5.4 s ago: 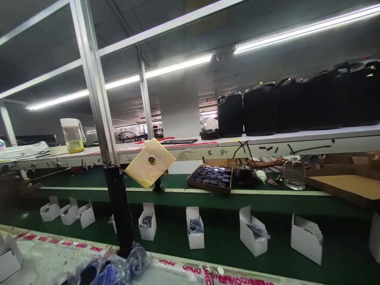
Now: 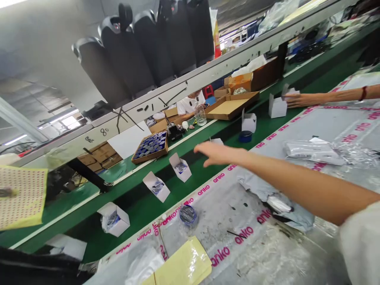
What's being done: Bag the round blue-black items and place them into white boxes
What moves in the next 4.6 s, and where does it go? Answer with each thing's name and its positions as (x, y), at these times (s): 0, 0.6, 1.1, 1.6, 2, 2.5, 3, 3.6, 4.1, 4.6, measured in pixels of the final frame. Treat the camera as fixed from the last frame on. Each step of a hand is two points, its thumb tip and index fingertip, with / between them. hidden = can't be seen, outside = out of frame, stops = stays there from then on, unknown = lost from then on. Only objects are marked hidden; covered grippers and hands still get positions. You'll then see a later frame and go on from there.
round blue-black item in clear bag: (188, 215) (189, 218) (187, 220) (189, 218) (187, 225) (189, 228) (192, 231) (191, 242) (192, 222) (193, 218)
small white open box: (217, 142) (200, 158) stops
right hand: (207, 169)/(195, 154) (201, 172)/(201, 149) (194, 237)/(175, 210) (192, 228)/(181, 205) (189, 220)/(188, 213) (190, 221)/(190, 221) (192, 236)/(189, 221) (183, 233)/(190, 236) (184, 213)/(182, 222) (188, 208)/(184, 220)

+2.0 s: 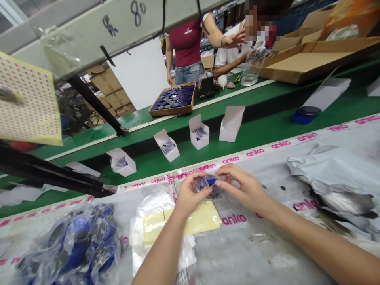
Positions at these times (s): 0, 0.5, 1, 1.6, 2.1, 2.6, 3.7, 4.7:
round blue-black item in clear bag: (208, 184) (208, 188) (211, 191) (208, 199) (217, 184) (221, 182) (230, 195) (223, 185)
left hand: (213, 189)/(204, 175) (217, 196)/(206, 172) (210, 192)/(204, 170) (203, 185)/(201, 184) (194, 185)/(197, 175) (213, 192)/(207, 191) (250, 218)/(233, 178) (238, 203)/(216, 167)
right hand: (216, 183)/(214, 175) (215, 183)/(212, 183) (214, 196)/(210, 181) (206, 192)/(206, 194) (214, 175)/(206, 182) (218, 171)/(210, 181) (226, 176)/(220, 181) (233, 171)/(208, 187)

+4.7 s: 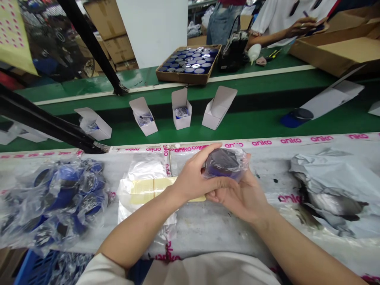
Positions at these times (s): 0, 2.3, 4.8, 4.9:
round blue-black item in clear bag: (224, 165) (207, 157) (178, 114) (178, 114)
left hand: (239, 184)/(223, 145) (211, 156)/(203, 139) unknown

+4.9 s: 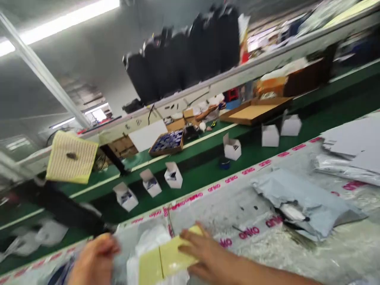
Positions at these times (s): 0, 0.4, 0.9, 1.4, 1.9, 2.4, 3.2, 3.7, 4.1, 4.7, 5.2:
round blue-black item: (224, 164) (224, 164) (200, 182) (194, 219) (197, 219) (197, 219) (197, 219) (197, 219) (197, 218) (188, 228) (190, 228)
bundle of yellow sticker strips: (171, 256) (176, 258) (174, 258) (174, 257) (173, 253) (171, 254) (172, 256) (175, 254) (176, 258) (177, 262) (177, 262)
left hand: (122, 247)/(124, 247) (173, 280)/(174, 256) (186, 252)/(185, 240) (182, 242)/(182, 242) (183, 241)/(182, 236) (184, 241)/(184, 235) (185, 242)/(188, 238) (187, 240)/(190, 237) (193, 245)/(194, 235) (194, 246)/(180, 214) (193, 248)/(170, 212)
right hand: (190, 269)/(177, 249) (206, 212)/(200, 203) (201, 189)/(199, 176) (200, 227)/(194, 206) (200, 250)/(203, 246) (190, 239)/(189, 236) (191, 239)/(190, 242) (196, 235)/(196, 240) (196, 228)/(189, 198) (188, 239)/(186, 208) (183, 237)/(182, 205)

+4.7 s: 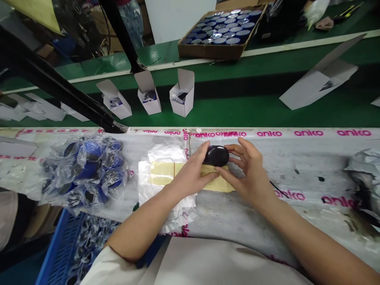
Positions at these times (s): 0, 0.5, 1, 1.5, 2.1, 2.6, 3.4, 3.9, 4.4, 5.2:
round blue-black item: (216, 156) (219, 158) (218, 168) (217, 169) (217, 168) (217, 168) (218, 168) (219, 167) (216, 169) (213, 164)
left hand: (221, 176)/(214, 141) (219, 177)/(203, 134) (209, 176)/(218, 150) (211, 176)/(219, 155) (211, 175)/(219, 157) (208, 176)/(219, 157) (215, 178)/(219, 158) (219, 174)/(220, 154) (226, 169)/(222, 160) (207, 156)/(210, 147)
right hand: (218, 169)/(235, 138) (212, 166)/(229, 133) (232, 179)/(232, 179) (225, 175)/(222, 177) (228, 176)/(221, 174) (228, 178)/(222, 174) (223, 187)/(222, 173) (221, 191)/(220, 175) (219, 181)/(219, 161) (213, 155)/(223, 158)

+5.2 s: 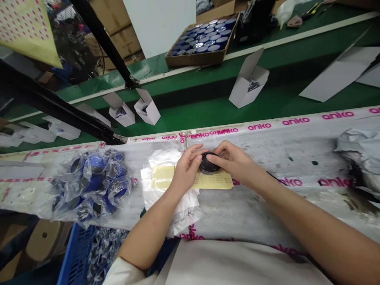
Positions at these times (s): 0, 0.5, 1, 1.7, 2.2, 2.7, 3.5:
round blue-black item: (210, 162) (219, 141) stops
clear plastic bag: hidden hidden (165, 156) (167, 154) (166, 146) (161, 152) (164, 159)
left hand: (203, 155)/(204, 147) (168, 147)/(164, 140) (157, 150)/(153, 147) (161, 142)/(159, 144) (160, 146)/(159, 148) (154, 147)/(150, 145) (163, 163)/(151, 164)
right hand: (208, 153)/(218, 156) (210, 152)/(212, 133) (171, 149)/(171, 139) (171, 137)/(167, 138) (175, 143)/(173, 130) (183, 185)/(181, 181) (171, 146)/(166, 144)

